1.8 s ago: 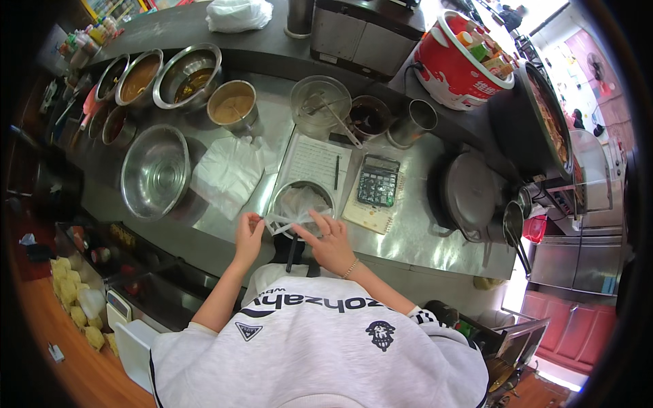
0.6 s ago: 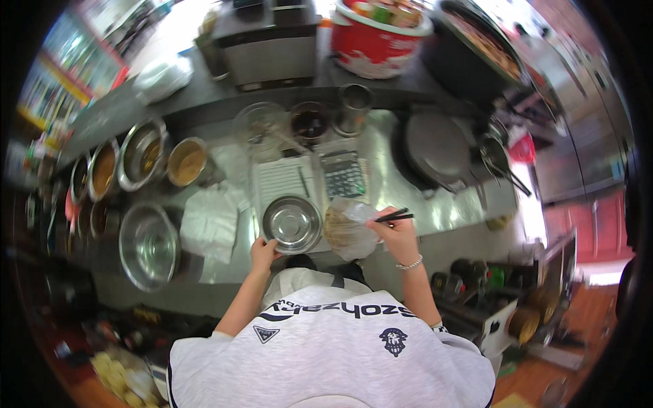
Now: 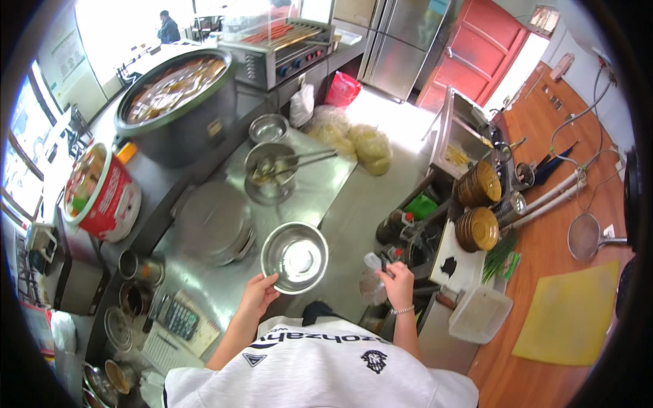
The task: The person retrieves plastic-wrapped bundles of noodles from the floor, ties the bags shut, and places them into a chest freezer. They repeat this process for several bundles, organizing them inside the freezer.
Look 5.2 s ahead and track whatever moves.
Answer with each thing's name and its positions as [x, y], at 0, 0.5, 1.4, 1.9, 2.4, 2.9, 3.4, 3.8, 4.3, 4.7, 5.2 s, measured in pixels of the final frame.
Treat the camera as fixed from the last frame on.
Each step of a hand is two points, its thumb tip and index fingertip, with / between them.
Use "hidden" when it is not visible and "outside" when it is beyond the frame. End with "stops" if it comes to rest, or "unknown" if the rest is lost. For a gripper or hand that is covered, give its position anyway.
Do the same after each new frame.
small steel bowl: [295, 258] [273, 125] [298, 100] [313, 86] hidden hidden hidden hidden hidden hidden hidden
small clear plastic bag of food: [374, 283] [410, 198] [428, 109] [427, 103] [433, 89] [425, 53] [408, 47] [395, 42] [390, 34] [380, 33] [367, 35]
black chopsticks: [386, 265] [422, 201] [433, 118] [432, 108] [440, 94] [422, 71] [405, 52] [400, 47] [394, 38] [384, 38] hidden
stainless steel freezer door: [350, 36] [350, 36] [350, 36] [350, 36] [350, 36] [350, 36] [350, 36] [351, 36] [347, 43] [348, 38] [334, 36]
left hand: [274, 274]/[273, 276] [258, 140]/[252, 138] [300, 123]/[289, 118] [361, 95]/[356, 94] [412, 87]/[410, 88] [428, 49]/[427, 48] [405, 41]/[404, 40] [372, 42]/[370, 46] [370, 40]/[368, 45] [371, 36]/[370, 41] [339, 36]/[337, 44]
right hand: [379, 274]/[387, 271] [414, 206]/[420, 205] [428, 119]/[432, 121] [429, 111]/[431, 111] [436, 95]/[437, 96] [423, 61]/[423, 61] [404, 52]/[405, 53] [398, 48]/[400, 48] [393, 39]/[394, 39] [383, 39]/[384, 39] [369, 41]/[371, 41]

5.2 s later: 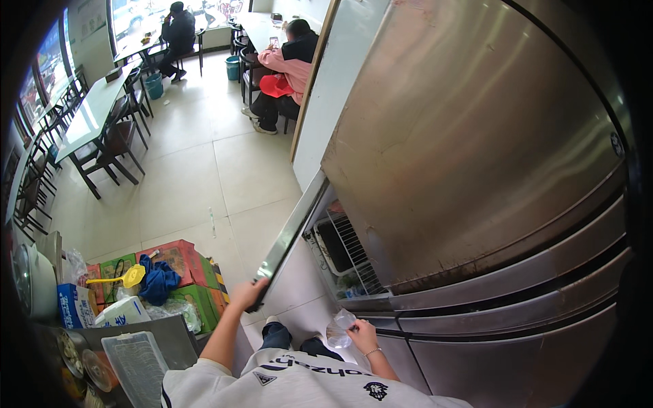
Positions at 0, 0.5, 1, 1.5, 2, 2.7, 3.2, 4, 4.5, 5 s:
small clear plastic bag of food: [341, 329] [322, 299] [356, 268] [385, 278] [396, 283] [391, 280] [386, 278] stops
stainless steel freezer door: [291, 238] [273, 229] [276, 224] [270, 226] [274, 230] [275, 229] [280, 227] [271, 220] [271, 215] [253, 220]
left hand: [266, 279]/[256, 291] [219, 232]/[210, 245] [212, 223]/[203, 235] [210, 227]/[205, 237] [210, 232]/[206, 242] [215, 238]/[212, 250] [222, 246]/[219, 258] [210, 221]/[206, 226] [205, 217]/[200, 222] [196, 208]/[191, 214]
right hand: [346, 331]/[353, 330] [331, 299]/[335, 299] [365, 280]/[364, 278] [399, 278]/[401, 280] [395, 275]/[399, 279] [389, 270]/[396, 274] [345, 278]/[358, 267] [348, 316]/[345, 316] [345, 259]/[346, 256] [345, 186]/[344, 189]

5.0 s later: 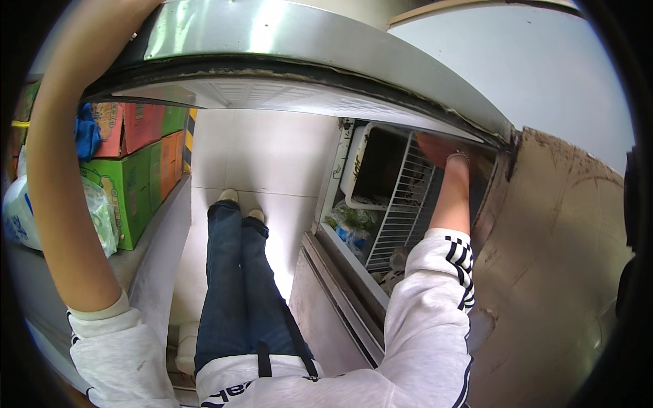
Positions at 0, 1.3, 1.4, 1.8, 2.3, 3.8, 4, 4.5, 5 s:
stainless steel freezer door: [301, 66] [330, 114] [331, 119] [350, 181] [344, 334] hidden hidden hidden [307, 326]
yellow packet of sausages: [441, 149] [277, 254] [289, 256] [305, 317] [214, 405] hidden hidden hidden hidden
left hand: outside/[154, 2] [163, 133]/[157, 132] [165, 155]/[168, 139] [296, 266]/[277, 255] [252, 394]/[253, 384] [82, 382]/[80, 378] [60, 361]/[58, 355] unknown
right hand: [454, 127]/[449, 127] [283, 247]/[279, 247] [284, 254]/[282, 254] [297, 312]/[293, 309] [211, 389]/[200, 385] unknown

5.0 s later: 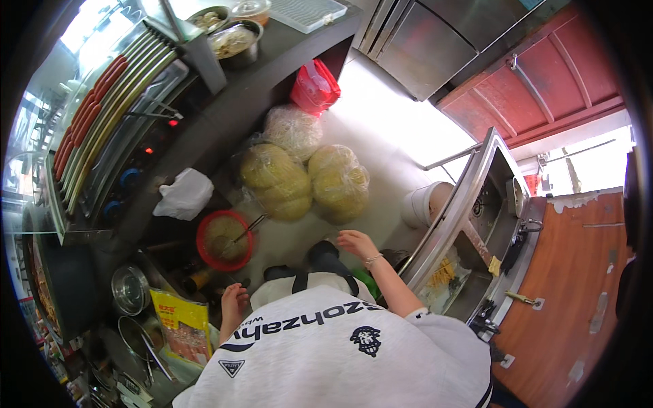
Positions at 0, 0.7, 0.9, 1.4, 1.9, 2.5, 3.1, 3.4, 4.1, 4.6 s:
left hand: [235, 286]/[238, 285] [293, 219]/[294, 222] [310, 167]/[312, 169] [385, 109]/[382, 112] [375, 148]/[375, 148] [351, 179]/[346, 181] [336, 180]/[335, 182] [335, 181]/[335, 183] [336, 183]/[334, 185] [339, 179]/[338, 181]
right hand: [344, 234]/[340, 232] [400, 167]/[396, 169] [423, 145]/[421, 146] [393, 69]/[392, 72] [367, 97]/[366, 98] [340, 175]/[338, 174] [325, 182]/[326, 182] [332, 178]/[331, 179] stops

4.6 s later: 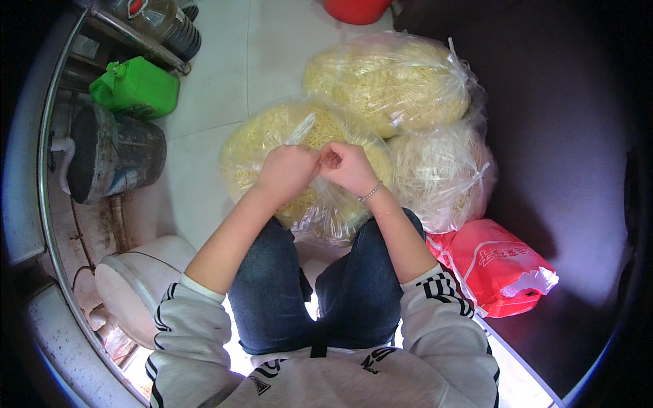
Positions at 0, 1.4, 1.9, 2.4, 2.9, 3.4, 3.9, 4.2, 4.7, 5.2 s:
large clear outer bag of yellow noodles: [306, 168] [311, 174] [308, 175] [308, 175] [310, 177] [310, 179] [310, 181] [306, 181] [302, 184] [305, 179]
left hand: [312, 167]/[309, 163] [308, 177]/[299, 165] [315, 185]/[306, 164] [308, 170]/[303, 161] [307, 164]/[309, 159] [274, 138]/[277, 141] [287, 138]/[293, 145] [281, 124]/[288, 127] [304, 179]/[320, 146] [306, 166]/[321, 136]
right hand: [322, 167]/[324, 161] [318, 183]/[322, 177] [318, 186]/[319, 180] [314, 178]/[317, 174] [309, 175]/[317, 168] [299, 186]/[321, 180] [299, 165]/[303, 160] [340, 159]/[335, 167] [320, 196]/[326, 206] [313, 171]/[312, 168]

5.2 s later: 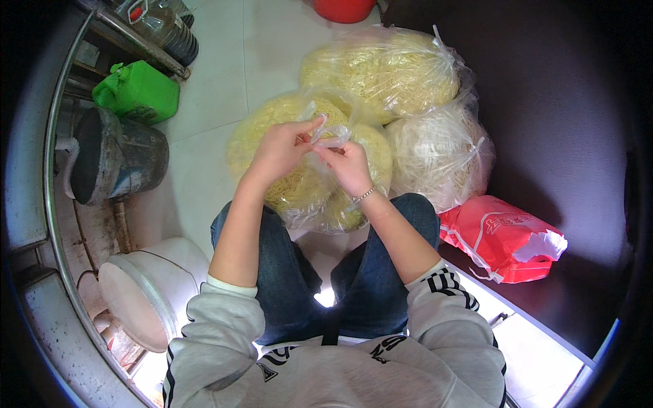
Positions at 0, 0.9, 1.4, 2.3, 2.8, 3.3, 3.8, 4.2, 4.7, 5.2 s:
plastic-wrapped bundle of yellow noodles: [289, 155] [289, 155] [289, 155] [295, 149] [292, 148] [292, 134] [282, 136] [269, 145] [242, 145] outside
left hand: [310, 147]/[322, 118] [301, 135]/[304, 109] [288, 165]/[286, 144] [303, 120]/[295, 118] [281, 118]/[261, 123] [297, 157]/[293, 142] [304, 203]/[304, 188] [103, 303]/[110, 269] unknown
right hand: [316, 152]/[315, 149] [312, 163]/[322, 161] [330, 152]/[335, 143] [319, 155]/[320, 142] [330, 144]/[336, 141] [301, 138]/[294, 146] [291, 158]/[291, 173] [318, 136]/[324, 149] [606, 190]/[578, 335] unknown

